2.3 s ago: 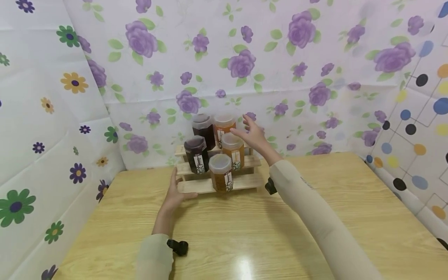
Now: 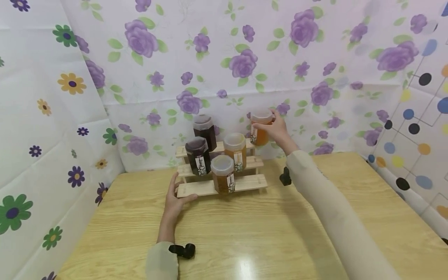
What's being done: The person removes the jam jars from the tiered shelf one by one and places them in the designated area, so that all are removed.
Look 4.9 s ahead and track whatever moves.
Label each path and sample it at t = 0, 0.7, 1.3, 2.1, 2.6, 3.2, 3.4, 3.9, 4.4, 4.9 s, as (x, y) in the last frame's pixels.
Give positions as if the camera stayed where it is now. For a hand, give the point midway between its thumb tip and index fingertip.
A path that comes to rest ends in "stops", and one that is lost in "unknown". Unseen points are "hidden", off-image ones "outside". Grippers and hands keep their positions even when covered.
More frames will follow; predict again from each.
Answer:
orange jam jar: (261, 128) (287, 139) (289, 156) stops
right hand: (259, 116) (285, 128) (286, 143) (286, 147) (285, 147) (284, 133) (272, 123) (221, 114) (200, 117) (200, 120)

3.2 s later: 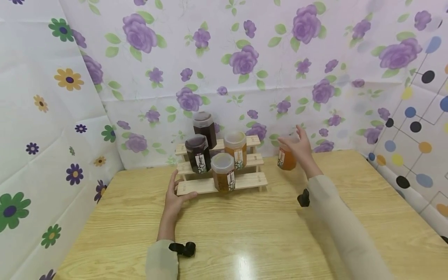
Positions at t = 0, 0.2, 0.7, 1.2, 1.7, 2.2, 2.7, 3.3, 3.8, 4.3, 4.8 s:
dark jam jar: (204, 127) (204, 127) (204, 127) (205, 129) (205, 130) (205, 130) (207, 130) (223, 116) (264, 109) (305, 121) (316, 130)
right hand: (284, 131) (272, 120) (221, 112) (200, 115) (200, 118) (200, 118) (202, 118) (219, 101) (262, 93) (302, 104) (314, 114)

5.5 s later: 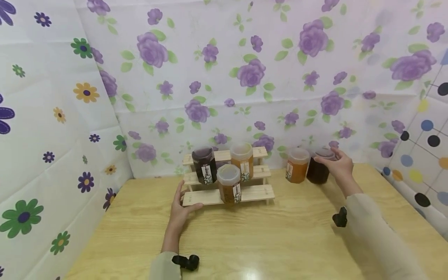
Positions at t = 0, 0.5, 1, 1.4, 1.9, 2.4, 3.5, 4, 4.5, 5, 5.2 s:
dark jam jar: (320, 166) (319, 166) (317, 167) (316, 166) (323, 158) stops
yellow jam jar: (242, 161) (242, 161) (242, 161) (242, 161) (242, 161) (242, 161) (244, 156) (252, 158) (262, 159) (282, 161) (296, 164)
right hand: (317, 151) (318, 153) (317, 153) (323, 151) (293, 147) (246, 154) (239, 151) (249, 152) (256, 152) (277, 152) (291, 155)

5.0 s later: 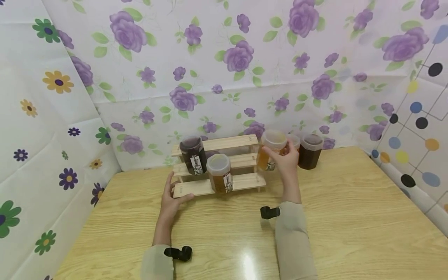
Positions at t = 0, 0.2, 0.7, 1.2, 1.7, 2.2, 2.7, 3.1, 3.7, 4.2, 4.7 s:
yellow jam jar: (271, 151) (286, 153) (295, 163) (295, 166) stops
right hand: (267, 141) (282, 143) (292, 154) (291, 158) (292, 155) (291, 152) (286, 139) (238, 138) (187, 141) (187, 142) (189, 136)

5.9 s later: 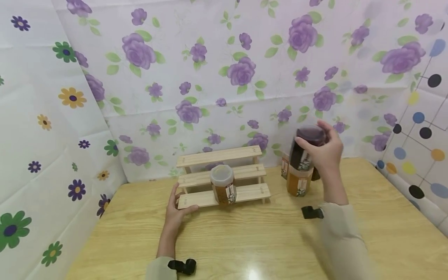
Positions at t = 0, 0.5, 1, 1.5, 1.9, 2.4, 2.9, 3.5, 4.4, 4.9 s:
dark jam jar: (307, 149) (346, 162) (336, 171) (326, 173) (325, 173) (322, 173) (317, 175) stops
right hand: (303, 129) (344, 144) (331, 154) (320, 160) (320, 159) (322, 151) (298, 149) (241, 167) (222, 172) (219, 171)

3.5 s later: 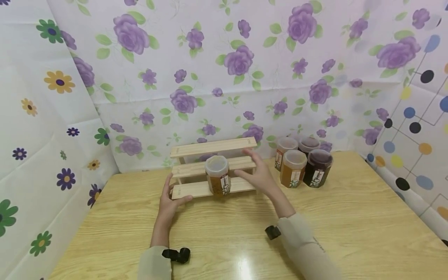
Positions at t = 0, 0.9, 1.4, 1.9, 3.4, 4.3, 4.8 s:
amber jam jar: (218, 175) (218, 175) (218, 175) (219, 176) (260, 168) (315, 175) (311, 183)
right hand: (237, 159) (217, 164) (214, 163) (215, 164) (258, 155) (310, 159) (308, 169)

